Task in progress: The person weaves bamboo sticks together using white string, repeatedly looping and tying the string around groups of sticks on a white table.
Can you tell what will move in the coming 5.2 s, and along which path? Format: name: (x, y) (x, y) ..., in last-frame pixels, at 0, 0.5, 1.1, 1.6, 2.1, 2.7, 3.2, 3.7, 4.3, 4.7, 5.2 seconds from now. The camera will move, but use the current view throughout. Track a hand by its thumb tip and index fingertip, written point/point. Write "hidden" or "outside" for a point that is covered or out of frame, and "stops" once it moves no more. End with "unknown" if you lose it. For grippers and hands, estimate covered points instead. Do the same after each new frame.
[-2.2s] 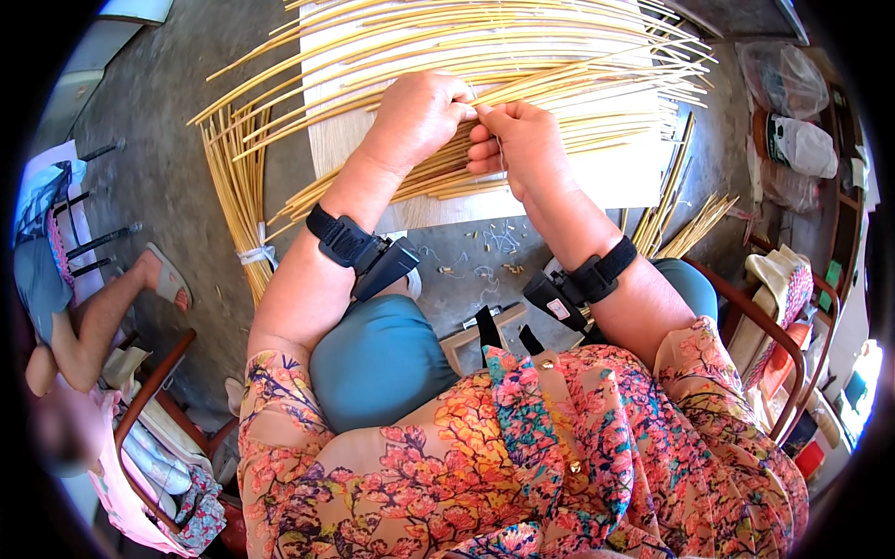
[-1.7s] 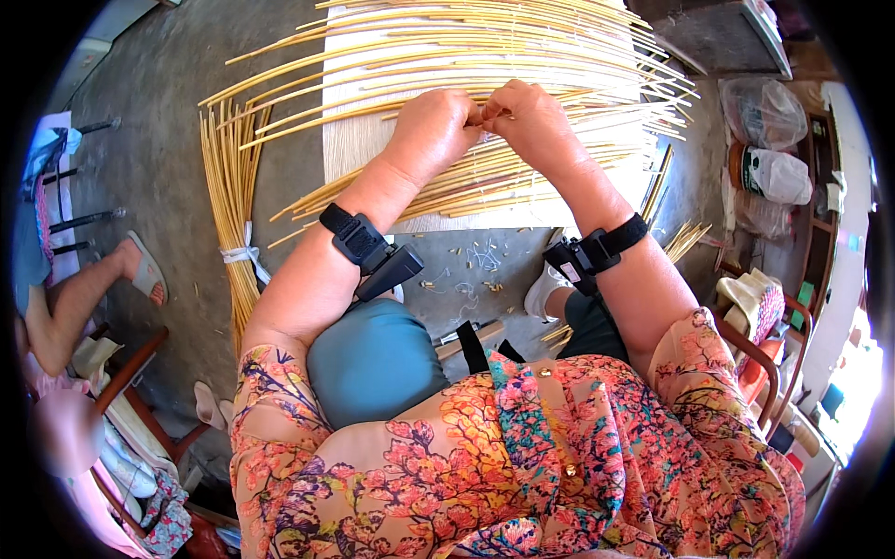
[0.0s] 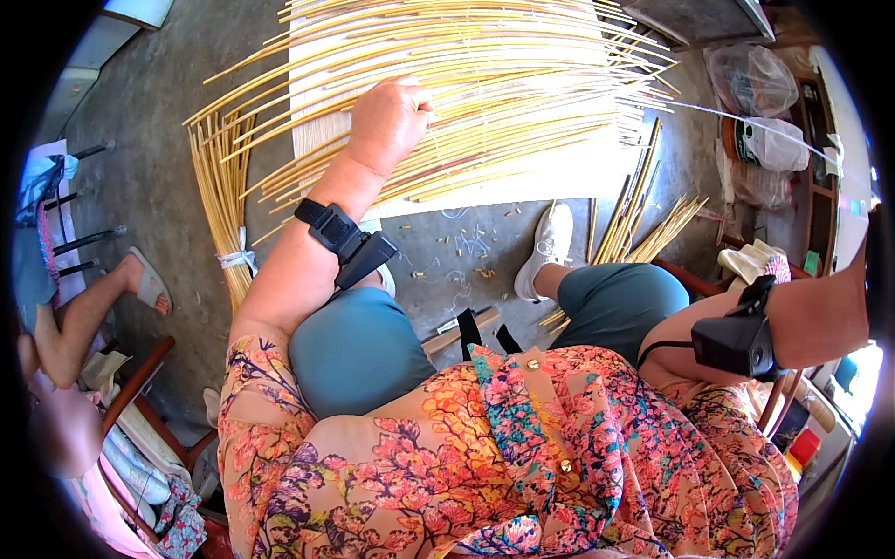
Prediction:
white string: hidden hidden (411, 169) (448, 168) (450, 166) (456, 139) (451, 120) (564, 77) (608, 79) (620, 96) (674, 85)
left hand: (436, 111)/(433, 110) (407, 78)/(397, 76) (417, 114)/(407, 113) (410, 92)/(408, 94) (415, 105)/(410, 101) (433, 103)/(428, 95) (442, 103)/(437, 100) (435, 105)/(430, 106) stops

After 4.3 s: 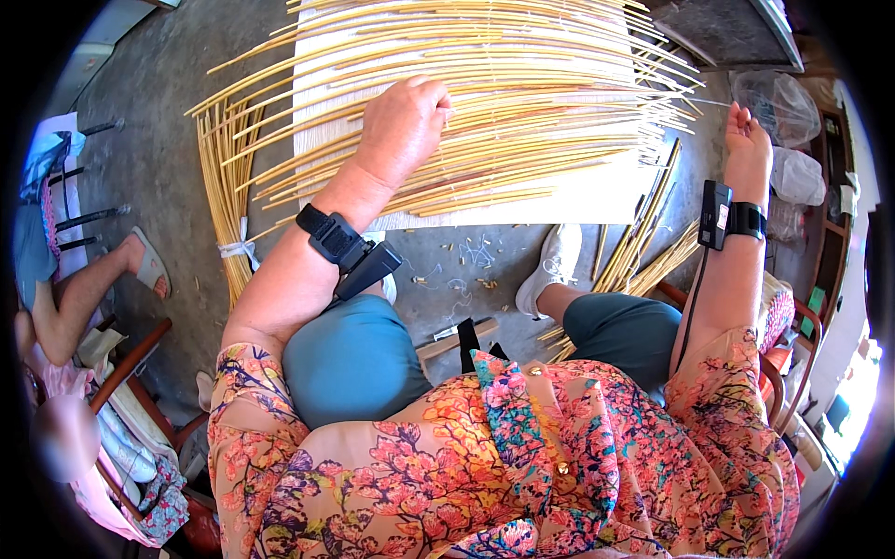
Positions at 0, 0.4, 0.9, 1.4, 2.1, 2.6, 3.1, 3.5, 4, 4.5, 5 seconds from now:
white string: (615, 92) (626, 109) (678, 100) (697, 255) (487, 159) (486, 172) stops
right hand: (742, 117)/(739, 113) (737, 142)/(734, 135) (831, 150)/(835, 147) (823, 152)/(829, 140) (478, 132)/(479, 139) stops

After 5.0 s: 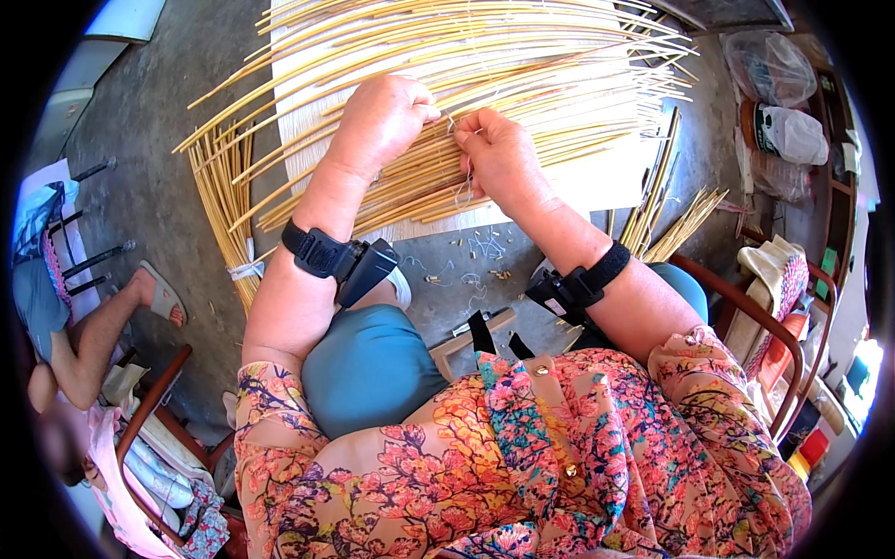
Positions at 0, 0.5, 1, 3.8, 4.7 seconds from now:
white string: (466, 170) (463, 169) (475, 160) (689, 240) (479, 159)
left hand: (433, 114)/(428, 112) (436, 119)/(433, 113) (449, 121)/(440, 116) (433, 117)/(422, 108) (424, 93)/(417, 75)
right hand: (455, 133)/(458, 140) (455, 127)/(457, 137) (478, 80)/(482, 80) unknown

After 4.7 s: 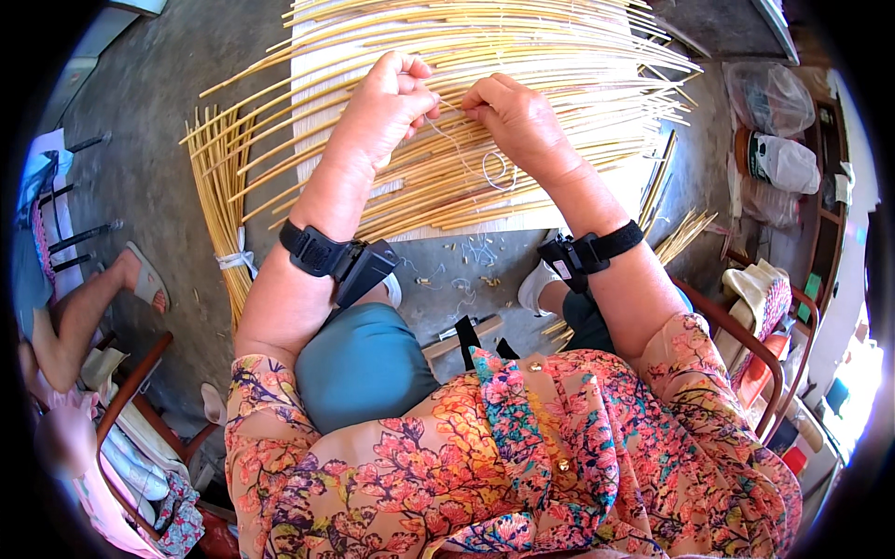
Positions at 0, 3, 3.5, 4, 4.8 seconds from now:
white string: (482, 161) hidden (688, 130) (491, 135) (467, 135)
left hand: (437, 91)/(430, 73) (433, 107)/(433, 106) (421, 93)/(426, 84) (425, 100)/(424, 95) (430, 102)/(428, 95)

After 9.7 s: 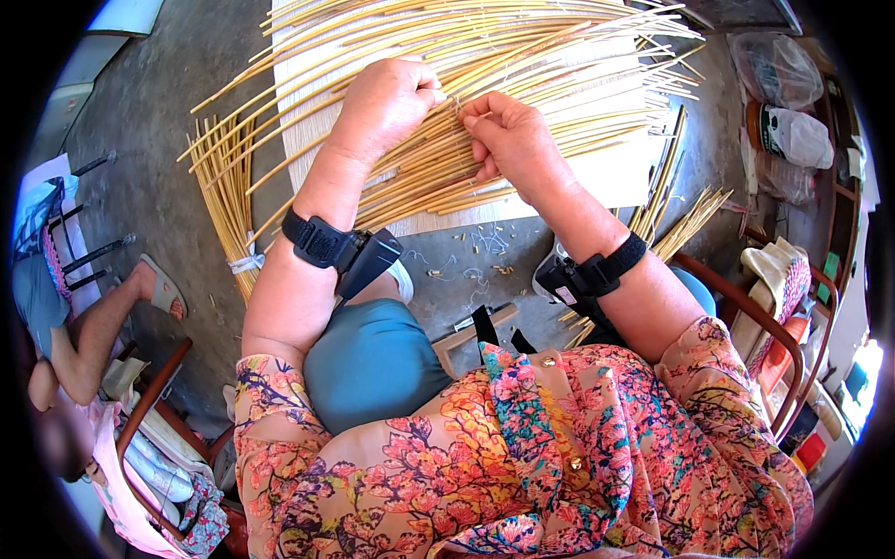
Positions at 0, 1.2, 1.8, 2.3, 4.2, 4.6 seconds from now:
white string: (459, 115) (488, 132) (495, 134) (478, 107) hidden (695, 254)
left hand: (438, 95)/(429, 94) (455, 103)/(450, 100) (464, 105)/(456, 102) (462, 97)/(448, 99) (433, 83)/(419, 90) (442, 96)/(424, 98)
right hand: (465, 118)/(461, 123) (489, 70)/(483, 69) (479, 91)/(476, 86) (490, 44)/(492, 43) unknown

